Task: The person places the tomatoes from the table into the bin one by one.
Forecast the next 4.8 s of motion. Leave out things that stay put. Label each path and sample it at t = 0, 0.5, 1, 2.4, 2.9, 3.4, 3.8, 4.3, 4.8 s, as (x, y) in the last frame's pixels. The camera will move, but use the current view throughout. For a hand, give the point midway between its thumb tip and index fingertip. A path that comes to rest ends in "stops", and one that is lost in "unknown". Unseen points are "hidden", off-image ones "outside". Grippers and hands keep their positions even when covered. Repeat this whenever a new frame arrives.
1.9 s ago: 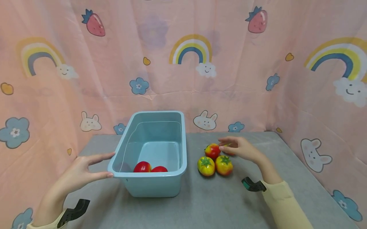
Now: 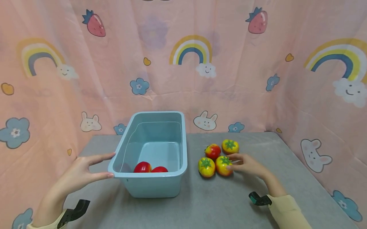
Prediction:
yellow-red tomato with green stem: (224, 166) (224, 166) (224, 165) (229, 163) (233, 161) (236, 158) (237, 155) (235, 150) (229, 145)
right hand: (231, 162) (229, 162) (229, 162) (235, 160) (239, 158) (242, 155) (244, 152) (242, 147) (235, 142)

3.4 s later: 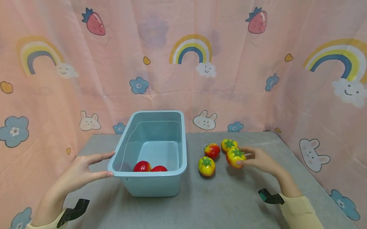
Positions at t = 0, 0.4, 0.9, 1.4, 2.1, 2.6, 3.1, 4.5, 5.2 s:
yellow-red tomato with green stem: (236, 158) (237, 154) (235, 149) (229, 145) (214, 138) (203, 135) (193, 132) (171, 126) (167, 141)
right hand: (242, 154) (243, 151) (241, 147) (234, 142) (219, 136) (209, 134) (199, 130) (178, 125) (174, 125)

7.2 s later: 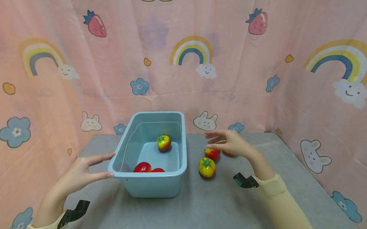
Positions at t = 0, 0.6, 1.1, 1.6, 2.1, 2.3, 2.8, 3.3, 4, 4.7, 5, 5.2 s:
right hand: (211, 141) (216, 148) (218, 155) (219, 161) (217, 164) (216, 165) (214, 165) (210, 165) stops

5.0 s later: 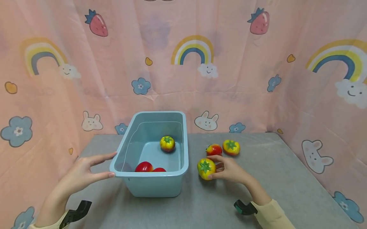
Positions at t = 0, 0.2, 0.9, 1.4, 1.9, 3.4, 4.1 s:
yellow-red tomato with green stem: (206, 169) (206, 168) (205, 166) (204, 162) (205, 156) (193, 139) (181, 134)
right hand: (212, 166) (212, 166) (210, 164) (210, 160) (211, 154) (198, 138) (187, 133)

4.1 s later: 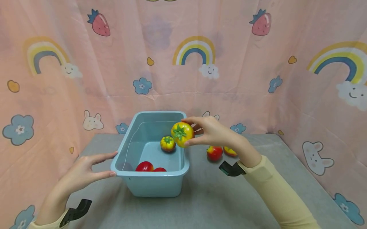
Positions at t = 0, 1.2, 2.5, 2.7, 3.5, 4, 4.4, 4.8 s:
yellow-red tomato with green stem: (182, 134) (169, 129) (173, 155) stops
right hand: (189, 133) (175, 127) (187, 125) (192, 126) (213, 128) (227, 129) (235, 131) (240, 133)

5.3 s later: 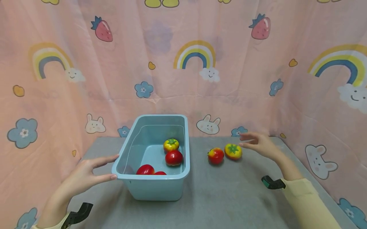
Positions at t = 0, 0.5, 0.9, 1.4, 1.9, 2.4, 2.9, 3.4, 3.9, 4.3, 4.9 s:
right hand: (244, 140) (244, 143) (244, 143) (240, 146) (238, 148) (239, 148) (242, 148) (242, 147) (242, 146) (242, 145) (238, 144)

